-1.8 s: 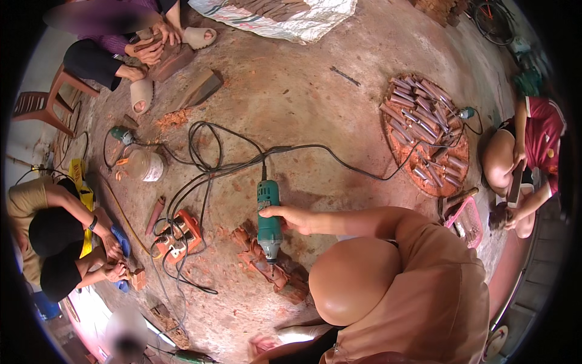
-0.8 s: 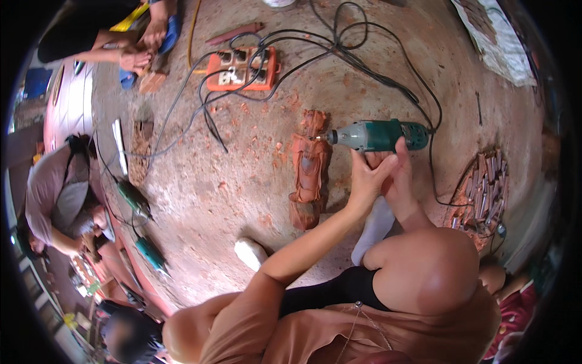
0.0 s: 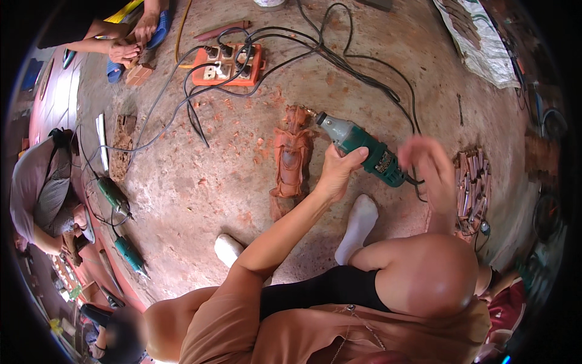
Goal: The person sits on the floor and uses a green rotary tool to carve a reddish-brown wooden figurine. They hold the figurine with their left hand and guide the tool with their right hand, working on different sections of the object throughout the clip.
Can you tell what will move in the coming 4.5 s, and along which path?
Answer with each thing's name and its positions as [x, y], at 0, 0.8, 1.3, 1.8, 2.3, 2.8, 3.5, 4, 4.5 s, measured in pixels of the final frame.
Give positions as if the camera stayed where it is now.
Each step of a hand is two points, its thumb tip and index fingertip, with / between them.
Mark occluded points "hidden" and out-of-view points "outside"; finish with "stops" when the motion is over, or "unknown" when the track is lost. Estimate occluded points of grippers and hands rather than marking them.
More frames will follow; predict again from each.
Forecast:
green rotary tool with grey nose: [361, 148] [352, 151] [360, 150] [378, 165] [381, 167] [377, 165] [379, 149] [368, 141] [369, 138]
left hand: [366, 148]/[365, 135] [320, 135]/[358, 137] [342, 135]/[359, 132] [392, 176]/[368, 134] [395, 177]/[374, 137] [390, 176]/[365, 136] [366, 151]/[358, 135] [357, 138]/[370, 141] [352, 132]/[370, 135]
right hand: [418, 159]/[403, 142] [346, 165]/[364, 129] [360, 151]/[370, 126] [389, 130]/[374, 133] [391, 131]/[378, 137] [389, 129]/[371, 137] [396, 132]/[370, 128] [386, 130]/[366, 125] [377, 137]/[370, 122]

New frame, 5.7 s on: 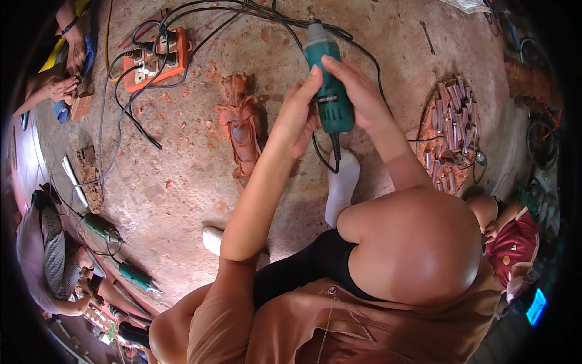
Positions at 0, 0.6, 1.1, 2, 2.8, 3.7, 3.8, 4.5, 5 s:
green rotary tool with grey nose: [327, 77] [284, 68] [288, 69] [333, 105] [349, 99] [334, 110] [322, 117] [312, 172] [311, 134]
rough brown wood block: [90, 178] [90, 178] [90, 178] [90, 178] [90, 178] [104, 161] [105, 160] [103, 224] [171, 297]
left hand: [314, 66]/[327, 83] [264, 46]/[297, 51] [282, 61]/[305, 63] [344, 108]/[328, 89] [342, 88]/[322, 82] [98, 181]/[100, 196] [96, 181]/[101, 198] [91, 244]/[95, 249] [159, 317]/[153, 313]
right hand: [330, 55]/[317, 62] [305, 111]/[309, 67] [308, 132]/[313, 92] [334, 87]/[325, 80] [345, 101]/[334, 85] [326, 108]/[325, 94] [315, 114]/[315, 101] [305, 176]/[304, 162] [302, 145]/[301, 125]

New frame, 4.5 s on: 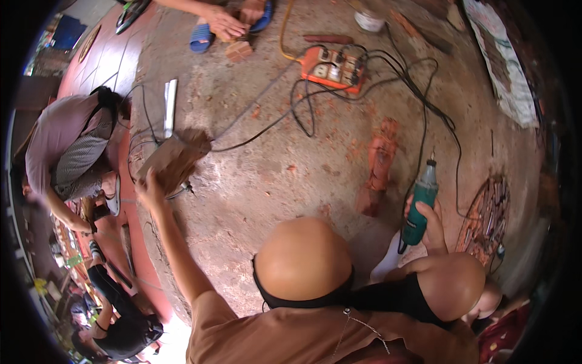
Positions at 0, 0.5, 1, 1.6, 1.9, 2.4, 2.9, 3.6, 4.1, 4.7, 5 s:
green rotary tool with grey nose: [421, 204] [427, 180] [431, 196] [436, 206] [434, 212] [461, 205] [436, 196] [417, 211] [401, 218] [399, 217] [393, 220]
reddish-brown wooden figurine: [379, 166] [379, 166] [379, 166] [379, 166] [379, 166] [379, 166] [374, 162] [352, 205] [350, 209] [347, 212] [341, 210]
rough brown wood block: [175, 162] [207, 270] [344, 288] hidden hidden hidden hidden hidden hidden hidden hidden
left hand: [149, 169]/[146, 177] [182, 282]/[173, 274] [254, 296]/[251, 292] [272, 276]/[274, 272] [241, 173]/[248, 154] [427, 89]/[381, 70] [379, 167]/[353, 140] [363, 202]/[335, 189] [356, 207]/[329, 191] [345, 197]/[341, 184] [334, 195]/[331, 176]
right hand: [418, 204]/[415, 197] [423, 184]/[420, 173] [427, 201]/[425, 189] [432, 216]/[428, 194] [426, 219]/[425, 196] [454, 211]/[454, 191] [430, 202]/[428, 182] [411, 222]/[407, 197] [396, 229]/[394, 204] [392, 228]/[390, 204] [388, 232]/[385, 206]

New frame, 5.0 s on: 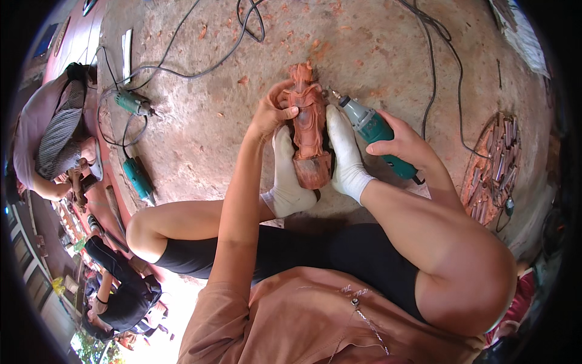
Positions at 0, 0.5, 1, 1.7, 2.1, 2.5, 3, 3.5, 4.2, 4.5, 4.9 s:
green rotary tool with grey nose: [376, 136] [371, 134] [369, 133] [366, 129] [365, 127] [364, 127] [365, 126] stops
left hand: [299, 107]/[296, 88] [374, 136]/[361, 124] [370, 130]/[370, 122] [368, 129]/[367, 119] [365, 129]/[364, 120] [364, 128]/[364, 119] [363, 124]/[364, 119] [361, 124]/[362, 119] [366, 119]/[370, 116] [362, 121]/[367, 118] [359, 116]/[365, 114]
right hand: [370, 151]/[366, 119] [367, 150]/[363, 118] [370, 146]/[361, 106] [365, 143]/[355, 103] [362, 144]/[352, 103] [363, 143]/[351, 103] [362, 137]/[352, 102] [362, 137]/[351, 102] [370, 135]/[361, 98] [368, 137]/[358, 102] [364, 131]/[355, 99]

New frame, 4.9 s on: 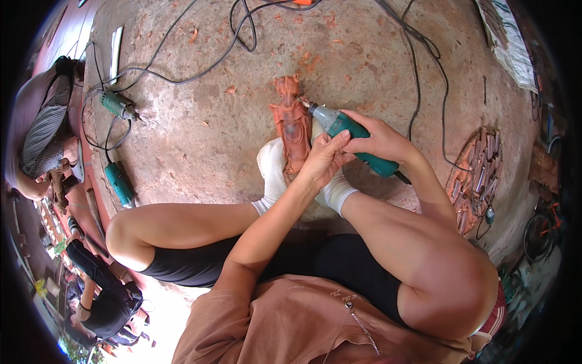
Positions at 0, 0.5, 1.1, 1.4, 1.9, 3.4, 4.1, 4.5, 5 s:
green rotary tool with grey nose: [352, 137] [353, 141] [352, 139] [352, 138] [351, 139] [346, 143] stops
left hand: [344, 131]/[350, 129] [346, 134]/[351, 129] [345, 132]/[349, 127] [344, 132]/[348, 128] [342, 133]/[348, 130] [342, 140]/[344, 137] stops
right hand: [349, 146]/[340, 113] [351, 150]/[341, 116] [348, 147]/[340, 115] [349, 147]/[340, 115] [348, 147]/[339, 114] [345, 154]/[337, 121] stops

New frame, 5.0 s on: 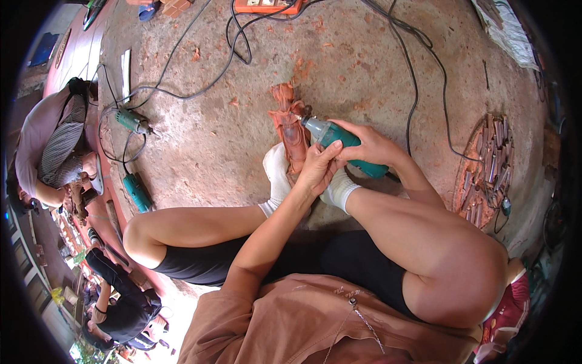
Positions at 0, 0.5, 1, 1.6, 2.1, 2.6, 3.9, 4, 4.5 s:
green rotary tool with grey nose: [344, 146] [344, 145] [344, 145] [343, 140] [342, 140] [354, 134] [350, 139] stops
left hand: [337, 140]/[341, 139] [337, 141]/[341, 138] [338, 140]/[341, 138] [337, 137]/[340, 135] [337, 136]/[338, 135] [347, 123]/[353, 123] [339, 130]/[348, 130] stops
right hand: [340, 155]/[331, 122] [339, 154]/[332, 121] [340, 155]/[331, 122] [340, 152]/[331, 118] [340, 151]/[330, 119] [350, 142]/[346, 109] [343, 147]/[339, 113] [343, 148]/[338, 115] [341, 146]/[336, 116]

